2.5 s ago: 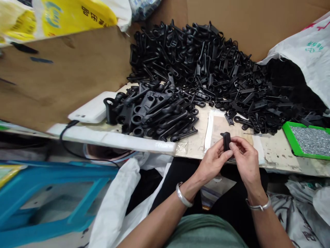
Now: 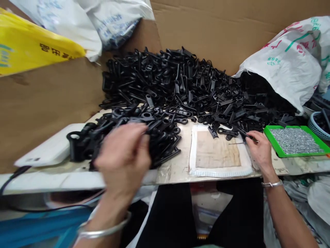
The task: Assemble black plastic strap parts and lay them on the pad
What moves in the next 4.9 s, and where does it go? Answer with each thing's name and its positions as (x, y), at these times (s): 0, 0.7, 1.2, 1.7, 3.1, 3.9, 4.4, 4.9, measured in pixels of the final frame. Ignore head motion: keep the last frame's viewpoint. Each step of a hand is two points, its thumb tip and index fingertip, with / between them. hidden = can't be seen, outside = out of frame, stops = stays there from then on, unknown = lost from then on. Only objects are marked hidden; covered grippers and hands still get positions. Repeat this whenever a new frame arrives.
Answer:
black plastic ring-ended strap piece: hidden (200, 156) (180, 165) (185, 164) (200, 163) (195, 168) (114, 119) hidden
flat black plastic cover strip: (247, 136) (214, 134) (206, 147) (206, 145) hidden hidden hidden hidden
left hand: (150, 137)/(150, 127) (206, 160)/(202, 158) (181, 155)/(191, 159) (186, 158)/(190, 153) (204, 170)/(210, 159) (199, 173)/(205, 166) (110, 126)/(111, 117) (186, 148)/(191, 143)
right hand: (249, 137)/(246, 135) (215, 141)/(214, 136) (213, 147)/(210, 150) (211, 150)/(209, 147) (200, 158)/(196, 154) (199, 155)/(195, 161) (234, 134)/(232, 130) (233, 136)/(229, 133)

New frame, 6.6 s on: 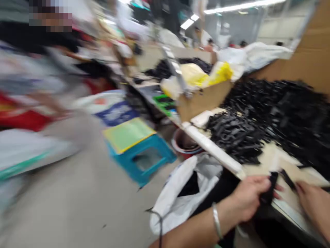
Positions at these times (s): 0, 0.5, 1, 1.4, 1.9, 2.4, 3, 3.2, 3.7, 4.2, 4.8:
black plastic ring-ended strap piece: (269, 187) (271, 182) (281, 185) (283, 191) (291, 196) (282, 183) (300, 205) (300, 206) (254, 143) (251, 124) hidden
flat black plastic cover strip: hidden (285, 174) (284, 183) hidden hidden hidden hidden hidden hidden hidden hidden
black plastic ring-ended strap piece: hidden hidden outside outside outside outside outside outside outside outside (301, 191)
left hand: (273, 184)/(279, 189) (275, 178)/(279, 178) (290, 190)/(290, 182) (290, 201)/(295, 197) (294, 208)/(292, 192) (297, 195)/(289, 189) (288, 213)/(295, 220) (297, 218)/(300, 221) (256, 149)/(252, 142) (254, 131)/(256, 126) (305, 205)/(309, 199)

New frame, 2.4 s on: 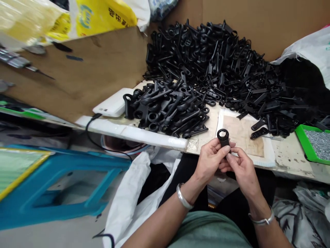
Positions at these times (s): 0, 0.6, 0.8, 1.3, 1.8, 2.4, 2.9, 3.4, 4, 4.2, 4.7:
black plastic ring-ended strap piece: (224, 140) (239, 151) (239, 151) (186, 111) (178, 88) hidden hidden hidden hidden hidden hidden
black plastic ring-ended strap piece: (259, 133) (259, 133) (259, 133) (259, 133) (271, 131) (239, 139) (229, 144) (228, 145) (229, 141) (231, 145) (233, 148)
flat black plastic cover strip: hidden hidden hidden hidden hidden hidden (263, 109) (232, 144) (230, 143) (233, 143) hidden
left hand: (233, 146)/(230, 142) (232, 161)/(237, 163) (237, 162)/(240, 162) (187, 118)/(185, 110) (186, 96)/(187, 89) (241, 150)/(244, 143) (233, 139)/(236, 143) (228, 137)/(234, 141) (236, 146)/(237, 141) (236, 146)/(238, 139) (236, 145)/(241, 140)
right hand: (230, 152)/(228, 150) (229, 153)/(232, 151) (234, 154)/(234, 146) (261, 142)/(258, 136) (268, 133)/(266, 127) (247, 133)/(243, 135) (262, 109)/(266, 105) (243, 150)/(230, 143) (238, 156)/(229, 136) (236, 147)/(233, 132) (238, 135)/(233, 130)

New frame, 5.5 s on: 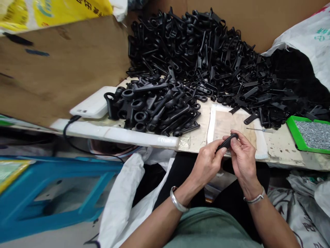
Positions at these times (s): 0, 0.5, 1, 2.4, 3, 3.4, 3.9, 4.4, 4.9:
black plastic ring-ended strap piece: hidden hidden hidden (219, 125) (219, 133) (212, 138) (213, 137) (219, 130) (221, 130)
flat black plastic cover strip: hidden hidden hidden (237, 107) (239, 114) (235, 120) (230, 128) (221, 131) (222, 129)
left hand: (226, 149)/(230, 145) (225, 149)/(229, 150) (224, 147)/(227, 151) (225, 126)/(224, 126) (218, 132)/(221, 132) (213, 138)/(216, 135) (213, 136)/(214, 130) (220, 136)/(219, 127) (221, 136)/(222, 126)
right hand: (230, 138)/(231, 132) (227, 145)/(231, 137) (231, 139)/(230, 136) (241, 108)/(239, 105) (249, 113)/(243, 113) (233, 132)/(233, 138) (232, 133)/(230, 128) (222, 139)/(220, 132) (223, 137)/(221, 128)

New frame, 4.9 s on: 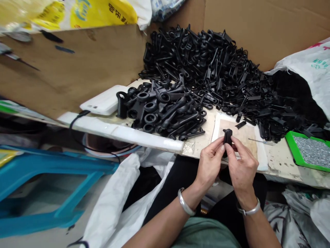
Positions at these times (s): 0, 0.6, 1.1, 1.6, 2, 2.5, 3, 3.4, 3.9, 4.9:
black plastic ring-ended strap piece: (227, 139) (223, 143) (221, 150) (207, 129) (209, 133) (201, 137) stops
black plastic ring-ended strap piece: hidden hidden hidden hidden hidden hidden hidden (256, 142) (248, 147) (251, 152)
flat black plastic cover strip: (241, 125) (241, 125) (241, 125) (239, 124) (243, 128) (292, 160) (287, 164) (273, 150) (251, 145) hidden
left hand: (227, 145)/(228, 135) (226, 151)/(229, 139) (224, 155)/(229, 146) (205, 136)/(210, 132) (217, 139)/(219, 138) (262, 136)/(263, 137) (262, 133)/(264, 135) (259, 136)/(257, 138) (255, 144)/(256, 142) (248, 158)/(255, 150)
right hand: (230, 146)/(228, 137) (233, 149)/(227, 140) (227, 142)/(222, 141) (235, 128)/(238, 126) (250, 135)/(245, 129) (293, 167)/(290, 162) (289, 171)/(285, 167) (273, 158)/(271, 155) (252, 150)/(249, 149) (252, 149)/(249, 142)

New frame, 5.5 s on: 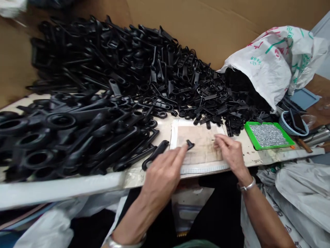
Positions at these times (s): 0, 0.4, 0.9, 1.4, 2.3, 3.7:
black plastic ring-ended strap piece: (189, 145) (163, 144) (154, 154) stops
black plastic ring-ended strap piece: hidden hidden (240, 135) (240, 142) (185, 159) (169, 146)
flat black plastic cover strip: hidden hidden hidden hidden (217, 119) (197, 150)
left hand: (175, 161)/(188, 146) (162, 148)/(163, 146) (191, 153)/(195, 147) (193, 159)/(198, 155) (186, 154)/(191, 154) (170, 145)/(171, 136)
right hand: (218, 138)/(214, 136) (238, 124)/(242, 120) (242, 135)/(242, 131) (240, 144)/(241, 138) (218, 122)/(214, 116) (196, 154)/(193, 146)

